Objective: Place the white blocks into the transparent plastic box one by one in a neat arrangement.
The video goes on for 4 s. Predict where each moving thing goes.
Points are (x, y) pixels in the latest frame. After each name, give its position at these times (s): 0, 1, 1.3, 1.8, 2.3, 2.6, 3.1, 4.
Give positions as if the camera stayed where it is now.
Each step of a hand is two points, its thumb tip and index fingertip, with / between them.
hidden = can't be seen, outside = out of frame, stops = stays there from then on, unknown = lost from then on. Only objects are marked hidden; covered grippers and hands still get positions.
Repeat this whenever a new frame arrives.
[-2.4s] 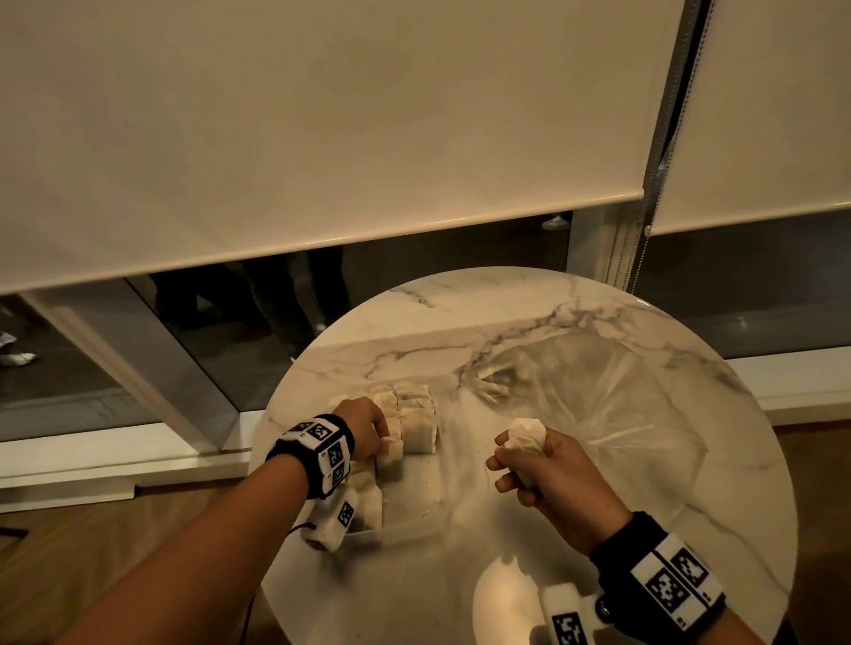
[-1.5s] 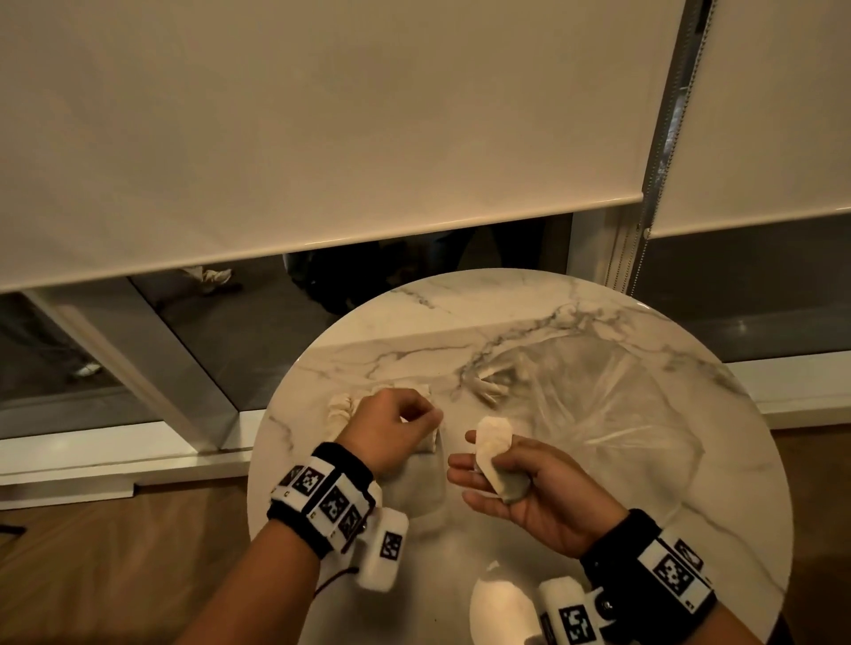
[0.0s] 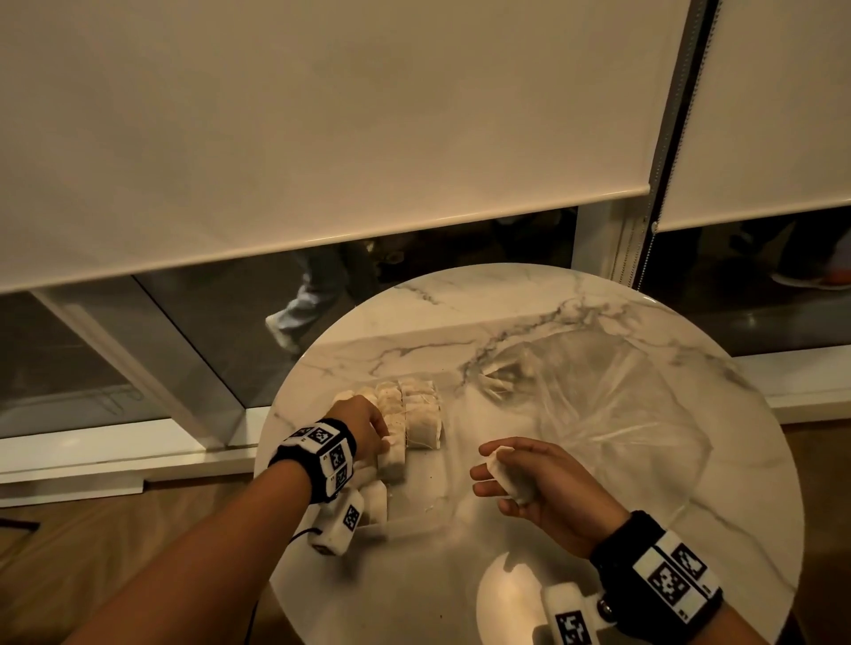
white tea-bag block: (509, 475) (512, 450) (447, 449) (387, 468) (387, 469) (392, 468) stops
left hand: (386, 448)/(384, 440) (382, 444)/(376, 442) (408, 506)/(390, 523) (408, 505)/(393, 514) (419, 513)/(401, 520) (419, 512)/(398, 516) (423, 510)/(409, 502) (596, 480)/(591, 473)
right hand: (499, 453)/(479, 456) (517, 438)/(506, 436) (461, 439)/(458, 434) (396, 452)/(389, 452) (400, 462)/(406, 452) (394, 464)/(397, 444) (398, 403)/(404, 401) (684, 473)/(650, 468)

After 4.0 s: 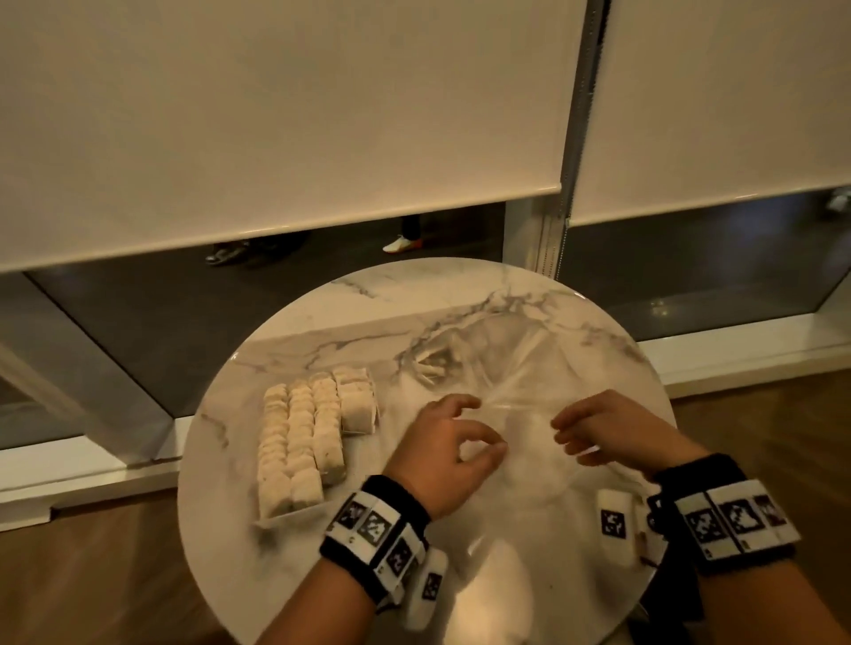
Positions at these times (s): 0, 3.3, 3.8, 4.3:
bunch of white tea-bag blocks: (431, 364) hidden (477, 391) (543, 284)
clear plastic bag: (519, 386) (482, 358) (493, 390) (505, 403)
left hand: (505, 446)/(503, 442) (452, 413)/(476, 367) (435, 391)/(454, 361) (490, 449)/(475, 404)

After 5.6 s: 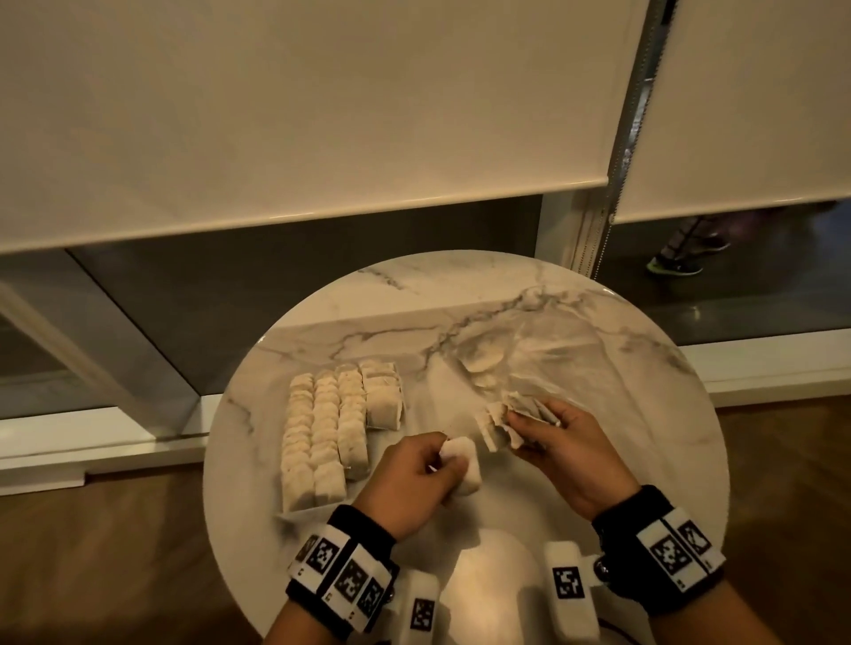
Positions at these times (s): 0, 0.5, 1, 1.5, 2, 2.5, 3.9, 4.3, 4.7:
bunch of white tea-bag blocks: (513, 418) (476, 473) (483, 478) stops
white tea-bag block: (461, 464) (411, 449) (431, 447) (385, 396) (355, 466) stops
white tea-bag block: hidden hidden hidden hidden hidden hidden (491, 476) (486, 454) (444, 413)
left hand: (463, 458)/(462, 469) (410, 443)/(411, 430) (429, 447)/(424, 427) (330, 425)/(331, 426) (285, 464)/(289, 444) (284, 468)/(289, 444) (478, 475)/(477, 474) (489, 454)/(495, 464) (422, 416)/(432, 420)
right hand: (510, 417)/(506, 404) (476, 457)/(479, 423) (442, 438)/(436, 412) (394, 385)/(396, 391) (362, 455)/(361, 445) (368, 451)/(369, 435) (499, 482)/(495, 473) (490, 454)/(496, 449) (457, 420)/(456, 404)

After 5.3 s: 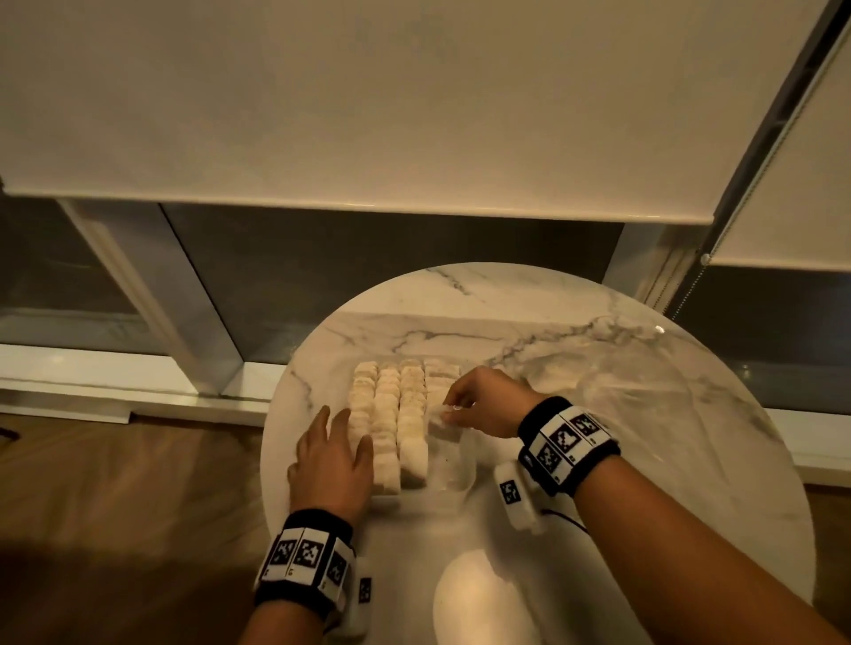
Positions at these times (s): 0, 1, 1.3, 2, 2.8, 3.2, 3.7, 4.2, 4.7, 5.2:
white tea-bag block: hidden hidden hidden hidden hidden hidden (513, 448) (484, 440) (439, 438) (439, 430)
left hand: (366, 435)/(348, 410) (369, 437)/(347, 412) (449, 451)/(446, 452) (473, 463)/(455, 477) (487, 481)/(486, 451) (487, 477)/(491, 453) (499, 448)/(507, 452) (467, 444)/(472, 453) (412, 455)/(381, 412) (412, 457)/(385, 418)
right hand: (443, 417)/(445, 415) (450, 382)/(442, 371) (440, 419)/(437, 422) (536, 416)/(506, 398) (565, 530)/(546, 503) (553, 483)/(554, 489) (527, 443)/(527, 448) (481, 423)/(477, 426) (435, 423)/(434, 419) (447, 414)/(438, 415)

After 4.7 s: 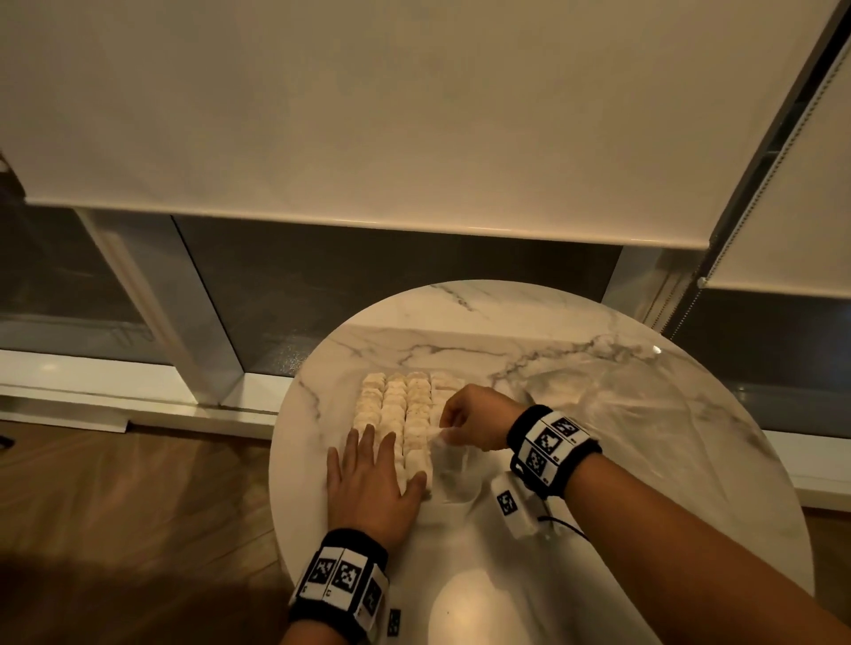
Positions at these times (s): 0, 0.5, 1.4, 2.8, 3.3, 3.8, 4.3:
white tea-bag block: (448, 450) (447, 442) (444, 440) (462, 436) stops
white tea-bag block: hidden hidden hidden hidden hidden (570, 494) (533, 472)
left hand: (421, 466)/(390, 423) (421, 468)/(394, 429) (419, 466)/(395, 434) (549, 498)/(546, 483) (552, 515)/(538, 502) (563, 483)/(556, 485) (529, 477)/(533, 479)
right hand: (444, 435)/(442, 431) (454, 426)/(445, 428) (446, 452)/(453, 454) (580, 505)/(575, 482) (572, 520)/(579, 499) (572, 501)/(574, 485) (527, 477)/(512, 453)

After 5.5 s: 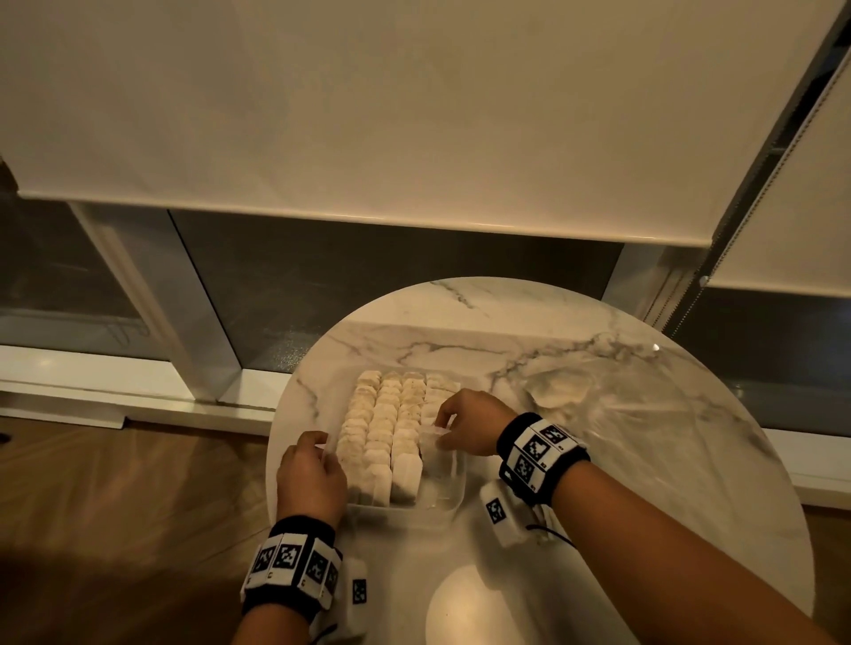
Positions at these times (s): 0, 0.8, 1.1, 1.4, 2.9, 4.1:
white tea-bag block: hidden hidden hidden hidden (561, 504) (509, 448)
left hand: (328, 456)/(324, 437) (328, 455)/(324, 442) (327, 458)/(325, 442) (329, 455)/(324, 442) (561, 539)/(549, 518) (491, 452)/(494, 460)
right hand: (439, 442)/(437, 432) (448, 427)/(442, 415) (442, 440)/(439, 446) (443, 456)/(435, 459) (578, 506)/(582, 510) (500, 436)/(503, 446)

